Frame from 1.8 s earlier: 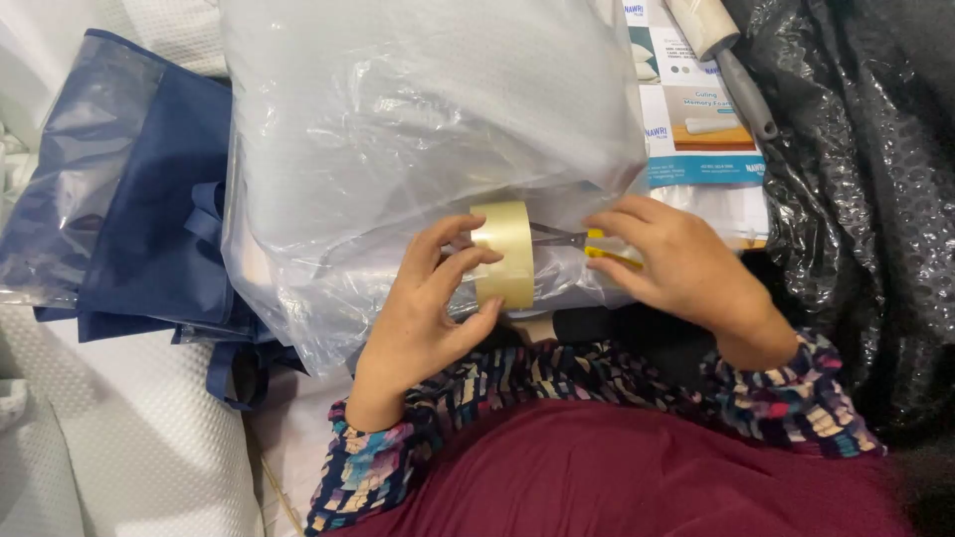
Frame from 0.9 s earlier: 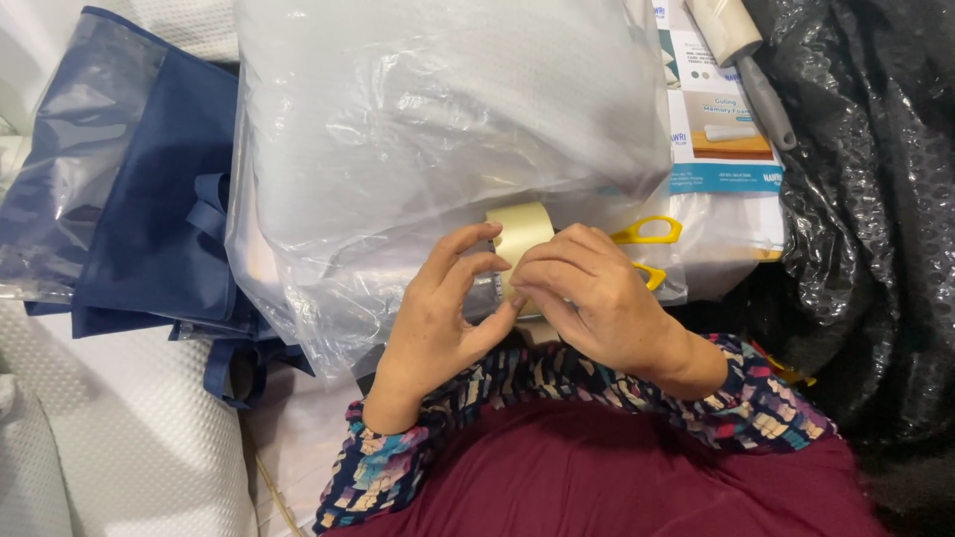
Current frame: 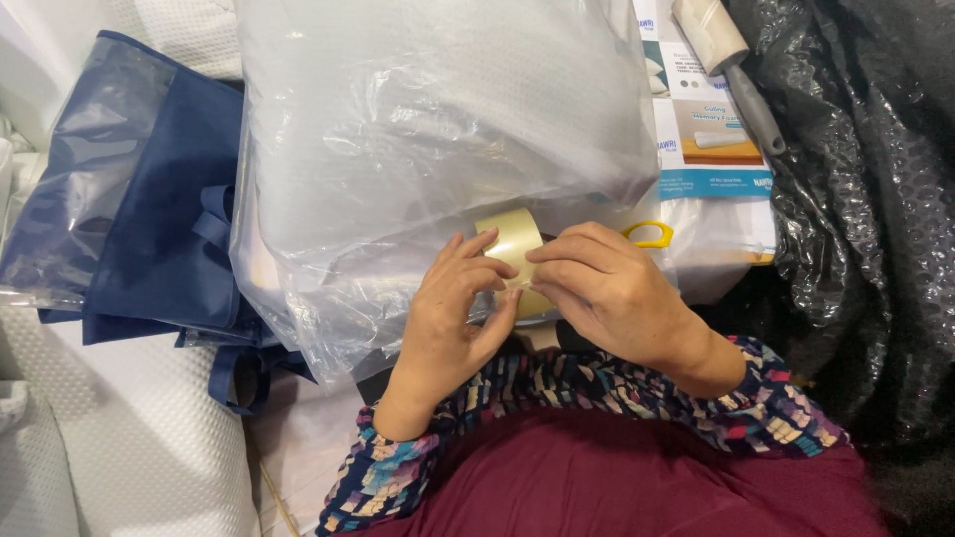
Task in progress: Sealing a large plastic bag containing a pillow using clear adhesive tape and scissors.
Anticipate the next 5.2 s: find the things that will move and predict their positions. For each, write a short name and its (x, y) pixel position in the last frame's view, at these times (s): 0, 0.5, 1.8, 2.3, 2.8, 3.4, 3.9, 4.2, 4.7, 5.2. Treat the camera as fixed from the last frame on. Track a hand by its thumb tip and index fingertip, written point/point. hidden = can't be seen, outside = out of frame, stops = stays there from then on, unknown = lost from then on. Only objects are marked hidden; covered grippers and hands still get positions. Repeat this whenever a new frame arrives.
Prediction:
yellow-handled scissors: (634, 239) (634, 239) (634, 239) (634, 239) (634, 239) (634, 239) (634, 239) (634, 239) (612, 251) (616, 252)
left hand: (520, 291)/(508, 292) (515, 272)/(508, 274) (515, 280)/(489, 292) (510, 276)/(488, 281) (509, 284)/(491, 278) (507, 291)/(494, 286) (519, 290)/(499, 272) (524, 282)/(516, 263) (523, 281)/(526, 278) (520, 269)/(523, 264)
right hand: (533, 275)/(533, 279) (531, 263)/(527, 260) (527, 272)/(525, 273) (528, 275)/(522, 268) (526, 283)/(517, 268) (529, 286)/(516, 263) (527, 286)/(517, 260) (527, 289)/(518, 251) (624, 255)/(618, 241) (630, 268)/(635, 251)

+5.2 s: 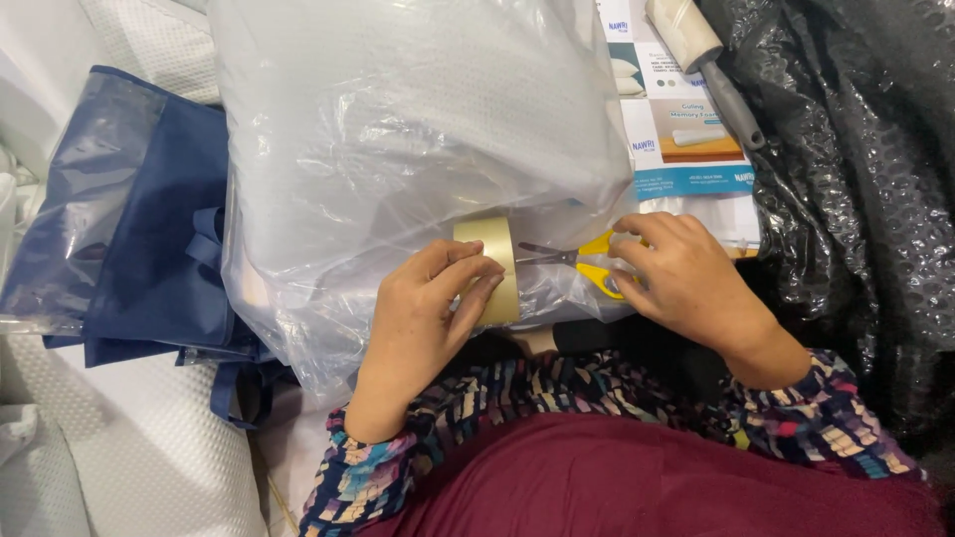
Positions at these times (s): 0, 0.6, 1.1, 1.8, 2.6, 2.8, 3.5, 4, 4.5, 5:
roll of clear tape: (486, 270) (487, 269) (488, 269) (486, 271) (488, 274) (486, 277) (488, 282) (506, 279) (515, 285) (522, 291)
yellow-handled scissors: (586, 258) (610, 259) (579, 272) (555, 276) (547, 280) (539, 281) (549, 281) (571, 287) (623, 251) (662, 200)
cut piece of clear tape: hidden hidden hidden hidden hidden hidden (475, 252) (484, 254) (506, 258) (519, 271)
left hand: (492, 279)/(494, 274) (491, 274)/(494, 267) (495, 267)/(495, 265) (494, 267)/(497, 268) (495, 267)/(501, 267) (494, 268)/(499, 268) (477, 246)/(480, 250) (473, 252)/(477, 246) (490, 260)/(496, 258) (503, 272)/(508, 274)
right hand: (613, 271)/(617, 254) (643, 286)/(648, 278) (604, 303)/(584, 248) (590, 302)/(568, 253) (584, 304)/(558, 251) (576, 305)/(552, 251) (590, 292)/(561, 257) (603, 304)/(582, 262) (632, 293)/(623, 229) (673, 233)/(676, 203)

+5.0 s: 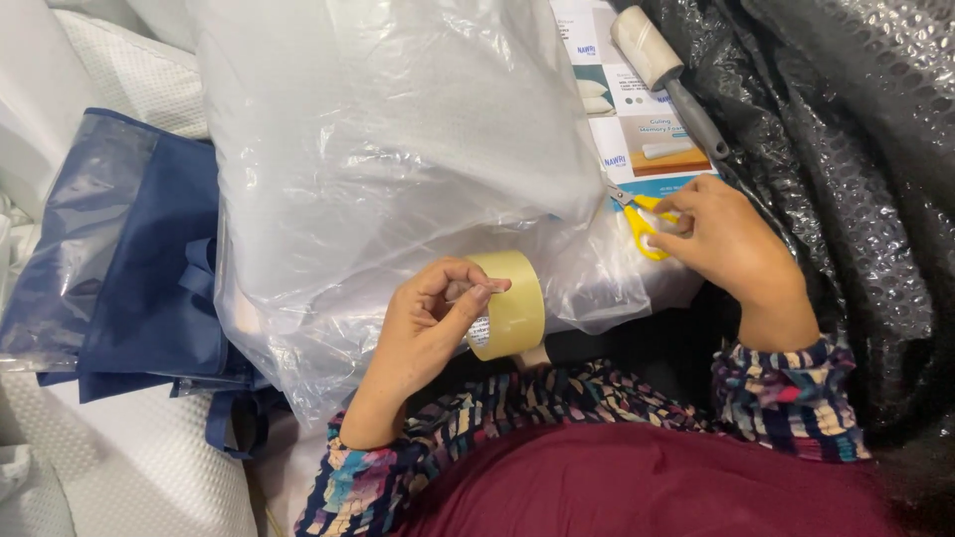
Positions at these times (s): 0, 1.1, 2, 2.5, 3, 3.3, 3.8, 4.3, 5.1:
roll of clear tape: (504, 304) (658, 150) stops
clear plastic bag containing a pillow: (407, 179) (407, 179) (407, 179) (406, 189) (420, 184) (424, 184) (428, 178) (424, 178) (403, 174)
cut piece of clear tape: (500, 285) (482, 280) (478, 321) hidden hidden hidden hidden hidden hidden
left hand: (485, 287)/(490, 288) (475, 288)/(476, 285) (469, 374)/(458, 344) (288, 389)/(242, 373) (280, 439)/(236, 426) (281, 409)/(239, 413) (279, 378)/(263, 365) (300, 334)/(289, 345) (547, 231)/(597, 214)
right hand: (650, 241)/(651, 213) (626, 198)/(633, 165) (511, 312)/(508, 288) (422, 433)/(393, 358) (366, 430)/(332, 355) (348, 403)/(320, 330) (452, 388)/(428, 300) (641, 325)/(630, 299) (693, 351)/(631, 330)

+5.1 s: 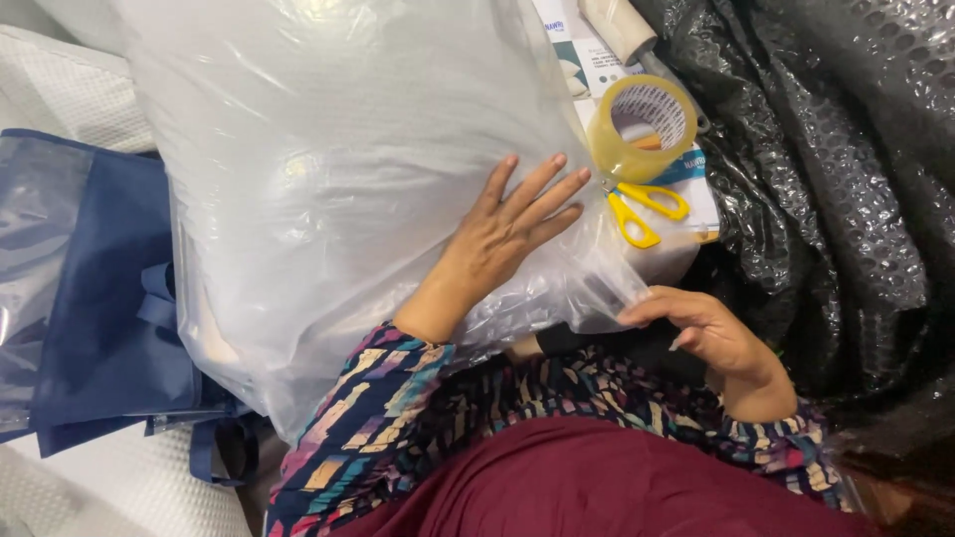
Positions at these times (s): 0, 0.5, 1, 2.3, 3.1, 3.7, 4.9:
clear plastic bag containing a pillow: (373, 179) (375, 170) (361, 166) (363, 172) (373, 171) (361, 159) (333, 150)
left hand: (531, 226)/(582, 205) (526, 250)/(548, 244) (548, 319)/(505, 316) (339, 259)/(299, 249) (304, 387)/(202, 437) (126, 309)/(48, 371) (363, 289)/(310, 304)
right hand: (692, 340)/(625, 322) (716, 331)/(637, 280) (669, 174)/(570, 139) (428, 338)/(431, 299) (369, 219)/(349, 169) (392, 167)/(384, 106) (404, 228)/(380, 233)

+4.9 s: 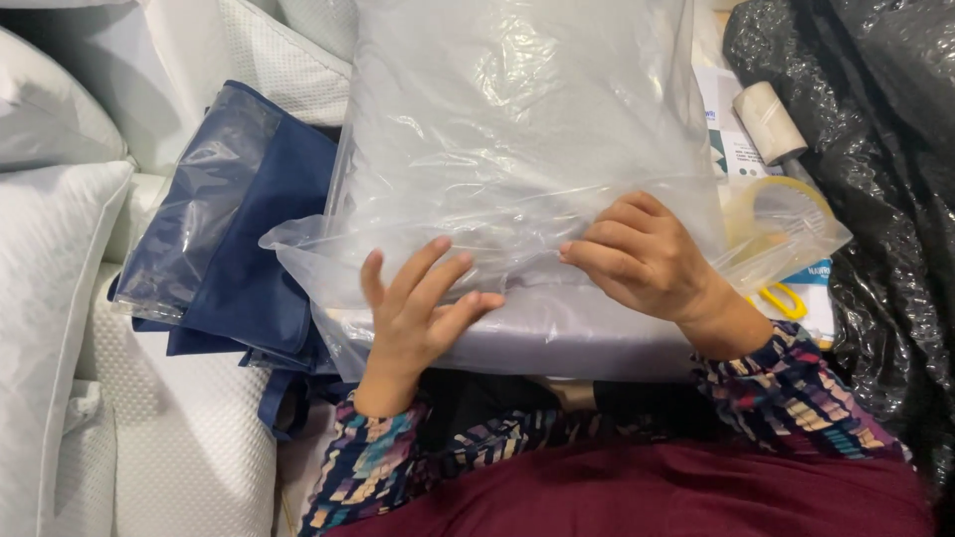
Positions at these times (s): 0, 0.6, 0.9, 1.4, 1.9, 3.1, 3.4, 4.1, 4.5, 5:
cut piece of clear tape: (549, 252) (538, 230) (537, 217) (514, 203) (519, 206) (518, 204) (524, 200) (528, 204) stops
left hand: (504, 291)/(480, 290) (505, 234)/(480, 219) (500, 212)/(473, 199) (503, 204)/(475, 183) (501, 198)/(471, 184) (505, 197)/(475, 177) (507, 199)/(486, 205) (512, 214)/(503, 227) (528, 217)/(483, 194) (520, 214)/(476, 195)
right hand: (567, 249)/(555, 247) (570, 225)/(568, 224) (570, 226)/(569, 221) (528, 200)/(528, 202) (536, 214)/(528, 199) (529, 211)/(522, 204) (537, 191)/(538, 185) (540, 187)/(546, 204) (533, 193)/(544, 210) (527, 198)/(538, 212)

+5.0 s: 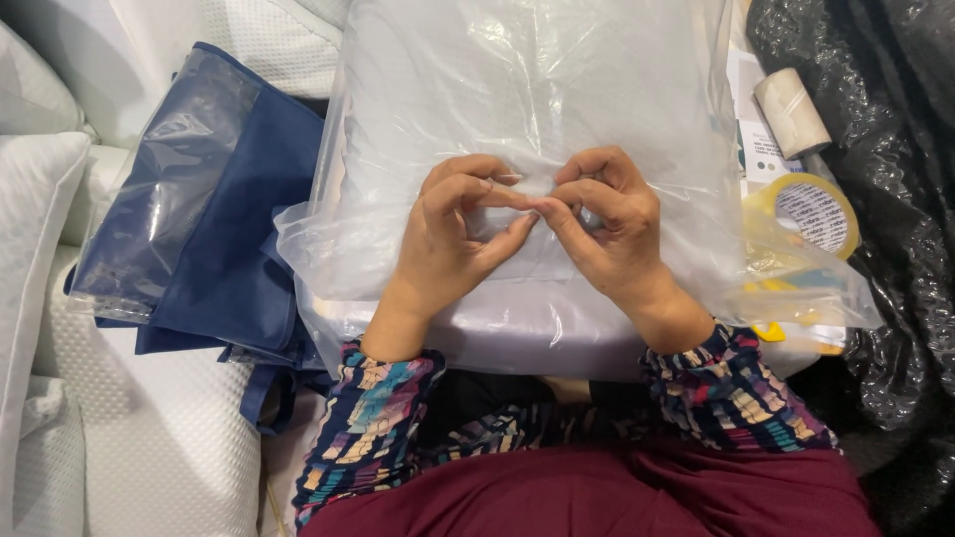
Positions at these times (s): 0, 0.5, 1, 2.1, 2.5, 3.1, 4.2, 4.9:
cut piece of clear tape: (539, 206) (529, 210) (533, 202) (541, 194) (534, 196) (529, 202) (532, 211) (519, 190)
left hand: (536, 212)/(490, 192) (525, 209)/(485, 193) (524, 203)/(482, 189) (526, 197)/(485, 178) (526, 194)/(486, 176) (525, 195)/(489, 175) (521, 192)/(482, 165) (518, 193)/(480, 127)
right hand: (542, 193)/(553, 209) (533, 207)/(543, 205) (540, 211)/(541, 192) (567, 186)/(561, 182) (553, 189)/(547, 188) (544, 205)/(538, 210) (536, 236)/(528, 229) (531, 173)/(519, 145)

